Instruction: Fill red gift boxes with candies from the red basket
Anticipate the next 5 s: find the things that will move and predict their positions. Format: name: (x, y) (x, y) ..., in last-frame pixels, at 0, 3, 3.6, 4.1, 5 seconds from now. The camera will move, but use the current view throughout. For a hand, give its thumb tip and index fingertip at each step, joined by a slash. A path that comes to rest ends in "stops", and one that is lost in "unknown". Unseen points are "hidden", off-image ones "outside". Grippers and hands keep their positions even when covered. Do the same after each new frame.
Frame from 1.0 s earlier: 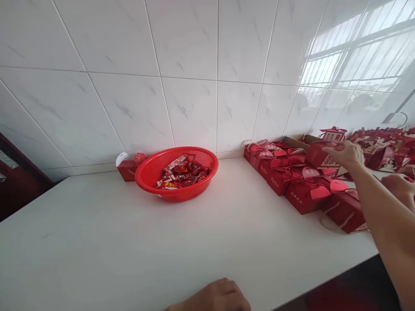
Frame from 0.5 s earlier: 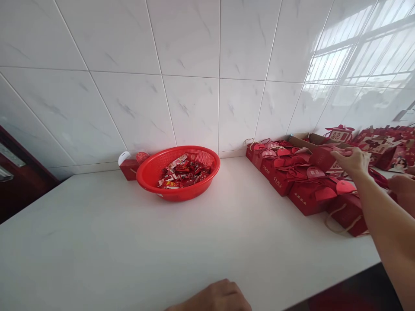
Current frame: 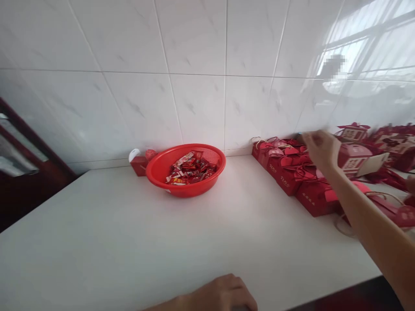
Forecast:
right hand: (305, 138)/(309, 143) (197, 294)/(212, 302) (215, 192)/(216, 197) (206, 206)/(208, 211) (222, 211)/(215, 207)

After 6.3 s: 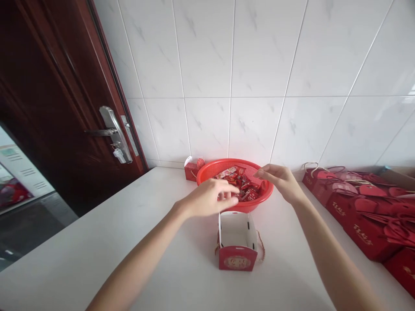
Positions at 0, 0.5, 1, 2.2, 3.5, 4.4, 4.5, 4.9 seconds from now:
left hand: (237, 199)/(240, 194) (222, 211)/(230, 198) (227, 191)/(230, 186) (220, 193)/(229, 186) (226, 197)/(226, 198) (230, 173)/(228, 178) (232, 172)/(230, 178) (238, 173)/(239, 174)
right hand: (257, 171)/(256, 176) (248, 204)/(239, 195) (242, 184)/(243, 184) (241, 177)/(246, 181) (244, 174)/(246, 177) (243, 184)/(248, 183) (241, 187)/(246, 184) (236, 181)/(241, 182)

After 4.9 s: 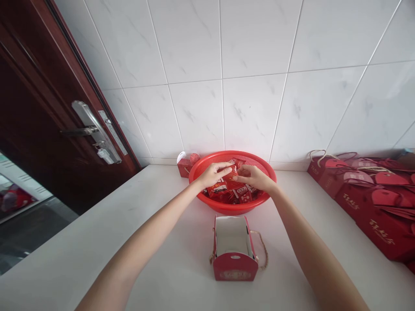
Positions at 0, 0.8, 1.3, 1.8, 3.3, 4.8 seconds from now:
orange-red candy packet bunch: (231, 175) (234, 171) (237, 171) (237, 171) (252, 159) (253, 159)
left hand: (234, 168)/(236, 169) (236, 172)/(231, 174) (235, 171)/(234, 171) (234, 170)/(232, 176) (229, 163)/(227, 160) (224, 169)/(230, 169)
right hand: (232, 178)/(238, 178) (234, 181)/(231, 173) (233, 174)/(245, 180) (233, 176)/(245, 181) (249, 158)/(250, 158) (249, 159)/(250, 159)

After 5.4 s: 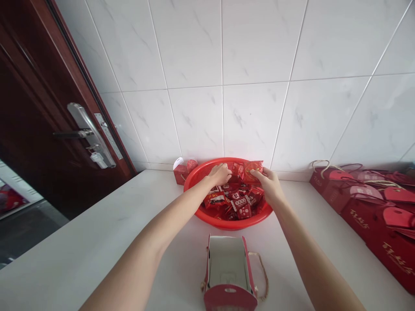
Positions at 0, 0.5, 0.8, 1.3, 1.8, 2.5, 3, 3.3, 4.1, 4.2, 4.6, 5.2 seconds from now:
left hand: (229, 176)/(228, 180) (227, 175)/(227, 179) (230, 179)/(225, 182) (226, 171)/(227, 173) (228, 206)/(226, 201) (234, 208)/(232, 203) (242, 197)/(242, 191) (241, 184)/(239, 183) (246, 204)/(245, 196) (244, 203)/(243, 194) (241, 190)/(238, 180) (242, 188)/(240, 180)

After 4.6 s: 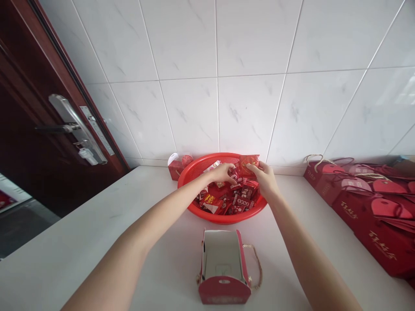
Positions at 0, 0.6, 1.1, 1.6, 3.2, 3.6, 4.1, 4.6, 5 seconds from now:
orange-red candy packet bunch: (249, 163) (250, 163) (251, 166) (252, 166) (247, 164) (258, 163) (258, 163) (256, 163) (260, 163)
left hand: (237, 185)/(234, 175) (238, 183)/(235, 175) (240, 179)/(242, 169) (239, 177)/(242, 169) (246, 164)/(247, 160) (238, 196)/(235, 190) (234, 193)/(237, 187) (245, 161)/(244, 157) (244, 172)/(247, 169)
right hand: (245, 163)/(247, 164) (246, 163)/(248, 164) (247, 164)/(249, 164) (249, 163)/(251, 163) (241, 165)/(241, 164) (250, 159)/(253, 161) (254, 160)/(257, 161) (250, 158)/(253, 160) (250, 160)/(254, 160)

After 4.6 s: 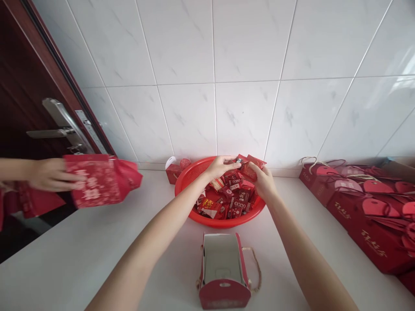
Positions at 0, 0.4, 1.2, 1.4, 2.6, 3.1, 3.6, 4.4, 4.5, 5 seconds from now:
red gift box with gold emblem and rope handle: (223, 272) (223, 272) (223, 272) (223, 272) (223, 272) (229, 278) (223, 291) (228, 276) (228, 276) (231, 273)
orange-red candy packet bunch: (253, 167) (256, 167) (258, 164) (256, 164) (224, 223) (224, 232) (222, 243) (231, 262) (231, 262) hidden
handful of small wrapped candies: (222, 179) (223, 182) (232, 165) (230, 164) hidden hidden hidden hidden hidden hidden
left hand: (243, 165)/(241, 161) (242, 176)/(245, 173) (239, 168)/(231, 168) (238, 168)/(235, 166) unknown
right hand: (247, 162)/(250, 164) (247, 164)/(251, 164) (249, 162)/(251, 163) (249, 161)/(249, 160) (221, 258)/(205, 242) (225, 259)/(223, 246) (221, 269)/(210, 251) (243, 250)/(231, 247) (244, 250)/(234, 251) (236, 258)/(226, 261)

